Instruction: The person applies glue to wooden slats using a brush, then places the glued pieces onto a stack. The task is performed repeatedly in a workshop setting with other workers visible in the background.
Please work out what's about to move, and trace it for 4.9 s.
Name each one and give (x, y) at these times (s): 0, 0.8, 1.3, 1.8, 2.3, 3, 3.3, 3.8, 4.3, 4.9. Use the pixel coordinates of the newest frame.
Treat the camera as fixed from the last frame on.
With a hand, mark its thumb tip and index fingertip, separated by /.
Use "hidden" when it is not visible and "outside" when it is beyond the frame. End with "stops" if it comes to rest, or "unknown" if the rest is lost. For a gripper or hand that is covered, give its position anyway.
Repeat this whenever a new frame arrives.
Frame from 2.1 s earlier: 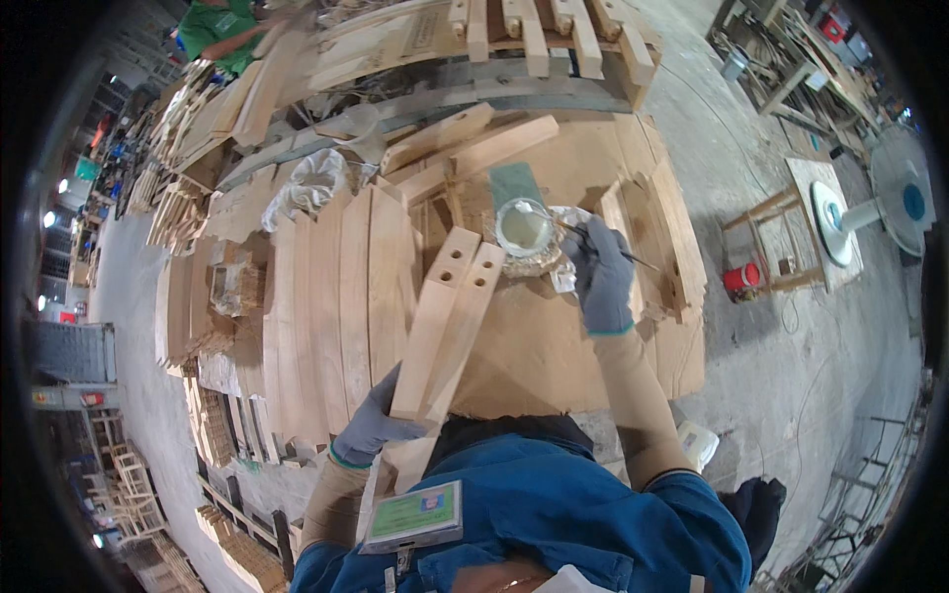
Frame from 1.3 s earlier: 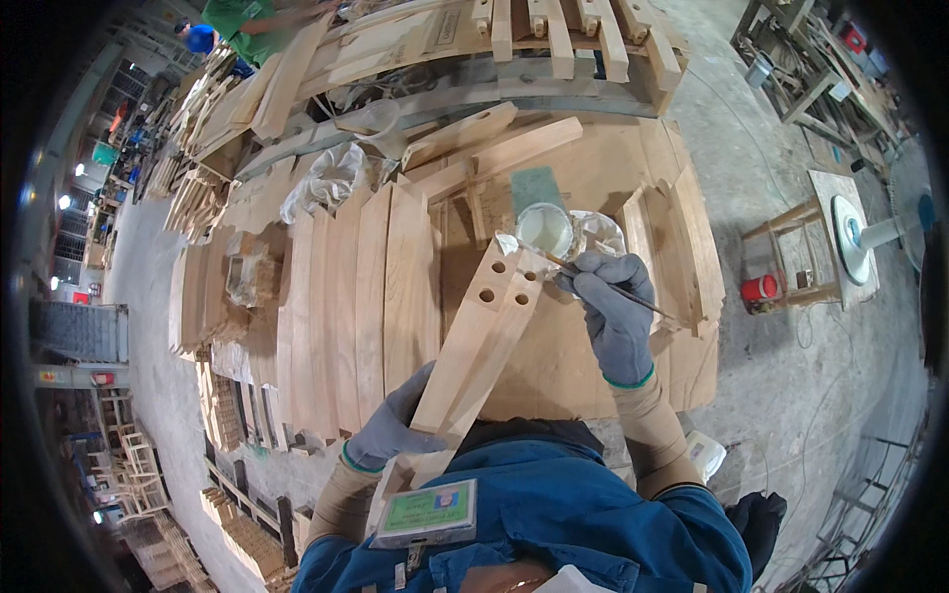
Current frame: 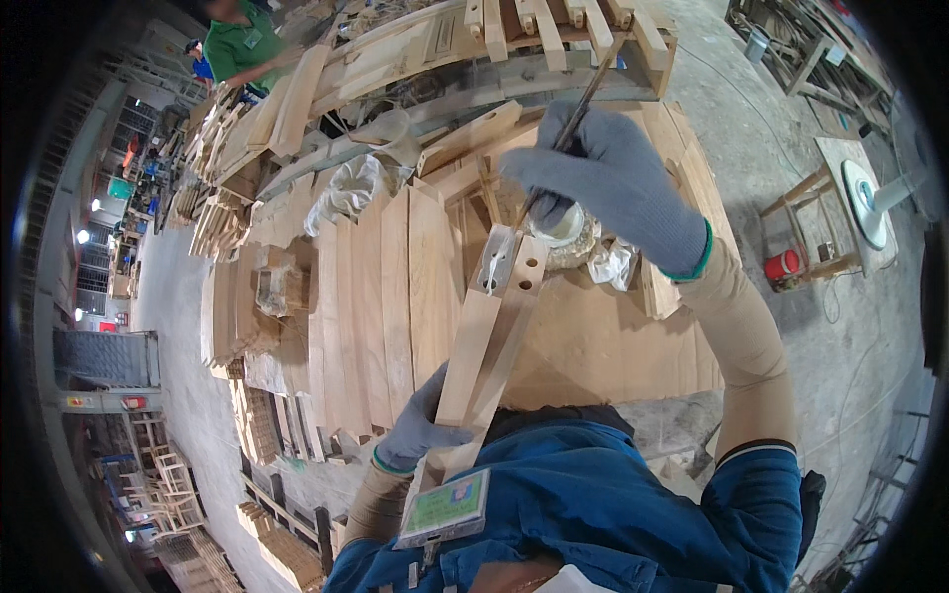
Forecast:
thin glue brush: (564, 141) (561, 201) (616, 262) (599, 296) (626, 211) (612, 226) (608, 255) (624, 229) (609, 236) (611, 252)
bunch of wooden slats with drilled holes: (483, 348) (473, 344) (474, 342) (476, 334) (453, 327) (439, 324) (439, 324) (468, 317) (479, 320) (481, 325)
left hand: (474, 440)/(466, 360) (468, 439)/(458, 360) (467, 442)/(460, 357) (472, 433)/(460, 348) (459, 417)/(435, 349) (444, 410)/(425, 349) (443, 412)/(425, 350) (460, 411)/(439, 346) (472, 417)/(454, 342) (472, 421)/(453, 346)
right hand: (512, 162)/(540, 179) (577, 181)/(587, 186) (590, 267)/(613, 264) (578, 309)/(602, 293) (619, 208)/(619, 208) (593, 225)/(595, 225) (596, 239)/(596, 242) (639, 220)/(633, 226) (617, 230)/(621, 232) (605, 260)/(622, 254)

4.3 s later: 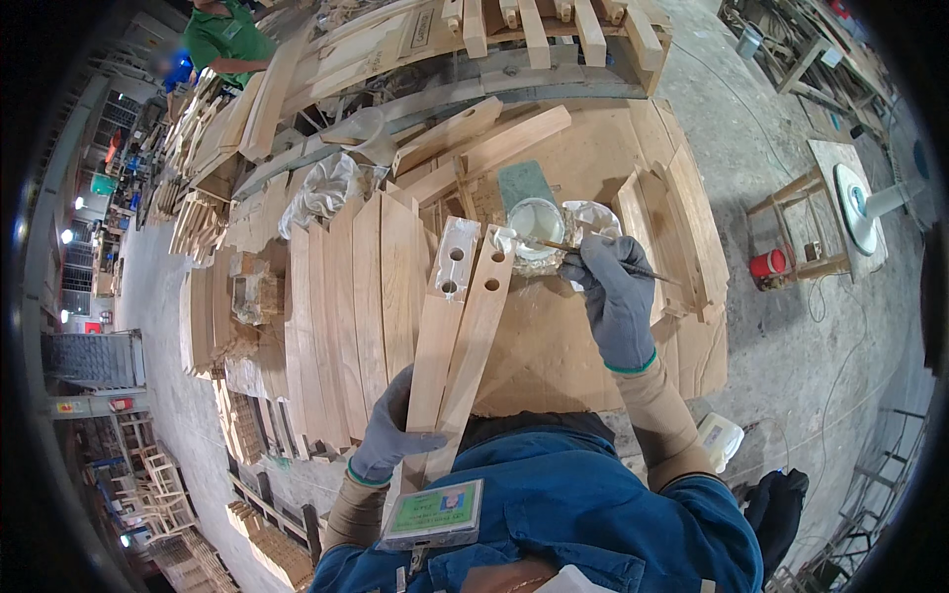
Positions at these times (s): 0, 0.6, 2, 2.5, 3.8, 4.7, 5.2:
thin glue brush: (590, 258) (591, 276) (558, 168) (621, 186) (630, 354) (594, 304) hidden
bunch of wooden slats with drilled holes: (452, 341) (454, 347) (458, 355) (454, 357) (467, 399) (404, 420) (171, 353)
left hand: (446, 442)/(427, 363) (447, 445)/(427, 367) (449, 453)/(428, 373) (450, 452)/(427, 371) (458, 481)/(432, 394) (421, 483)/(375, 398) (241, 395)/(210, 330)
right hand: (600, 252)/(604, 254) (585, 285)/(603, 279) (528, 213)/(541, 205) (577, 186)/(605, 193) (607, 363)/(625, 357) (590, 341)/(596, 315) (333, 453)/(318, 369)

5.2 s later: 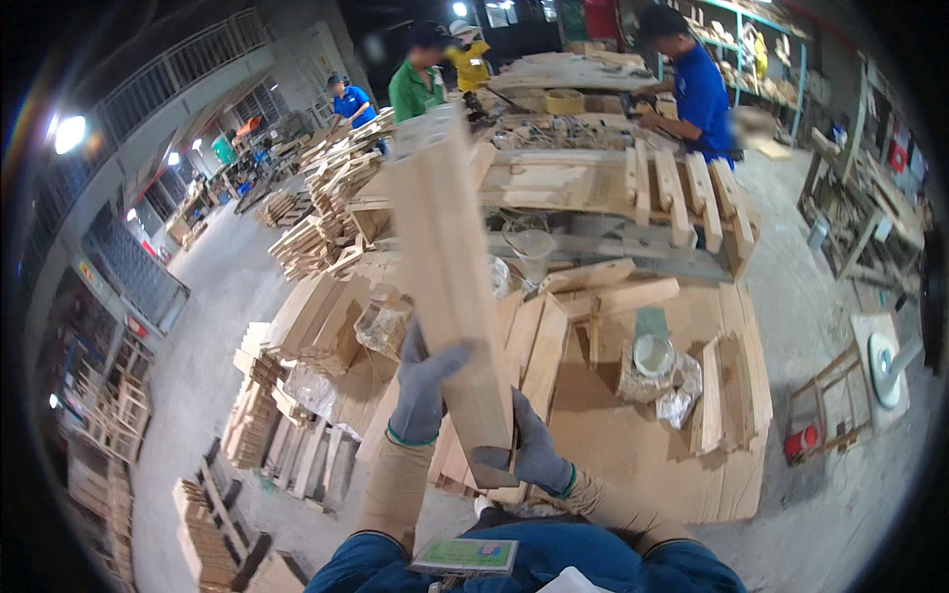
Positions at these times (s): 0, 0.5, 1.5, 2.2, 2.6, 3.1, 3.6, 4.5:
bunch of wooden slats with drilled holes: (452, 289) (442, 247) (438, 179) stops
bunch of wooden slats with drilled holes: hidden (293, 314) (293, 314) (293, 314) (286, 318) (290, 313) (289, 314) (552, 401)
left hand: (463, 360)/(442, 306) (419, 385)/(422, 346) (419, 197)/(426, 196) (310, 344)/(312, 343) (276, 342)/(280, 347) (282, 338)/(289, 337) (319, 331)/(305, 328) (536, 469)/(530, 399)
right hand: (476, 455)/(499, 384) (425, 339)/(456, 300) (497, 369)/(519, 340) (510, 362)/(524, 334) (508, 357)/(521, 329) (511, 358)/(524, 331) (509, 358)/(523, 331) (535, 408)/(566, 370)

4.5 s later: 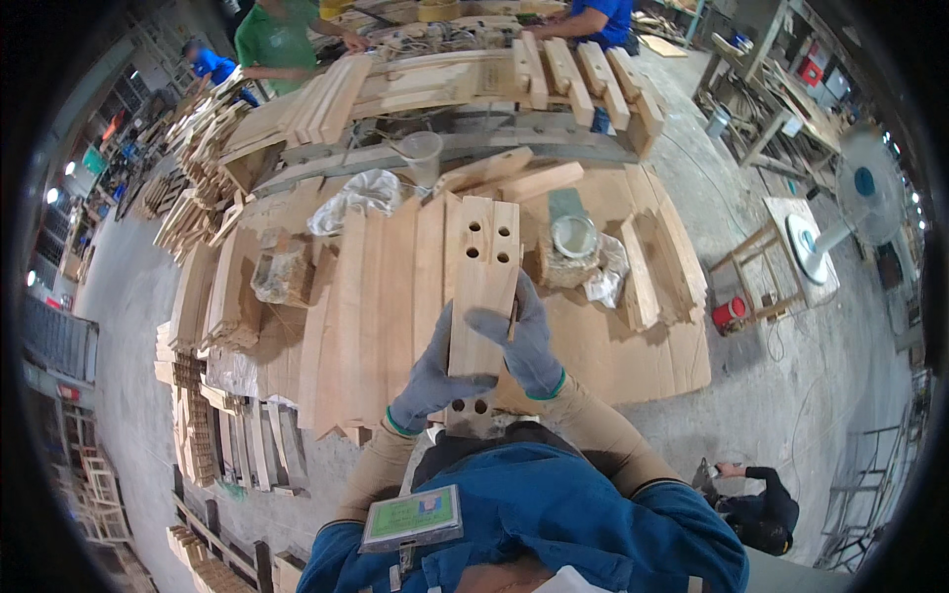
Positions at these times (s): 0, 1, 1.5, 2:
thin glue brush: hidden (602, 226) (610, 238) (606, 265)
bunch of wooden slats with drilled holes: (482, 304) (451, 318) (468, 308) (465, 308)
left hand: (489, 383)/(456, 309) (463, 386)/(437, 331) (479, 372)/(455, 321) (476, 373)/(454, 323)
right hand: (470, 315)/(491, 265) (592, 227)/(595, 229) (601, 237)/(606, 237) (600, 256)/(601, 262)

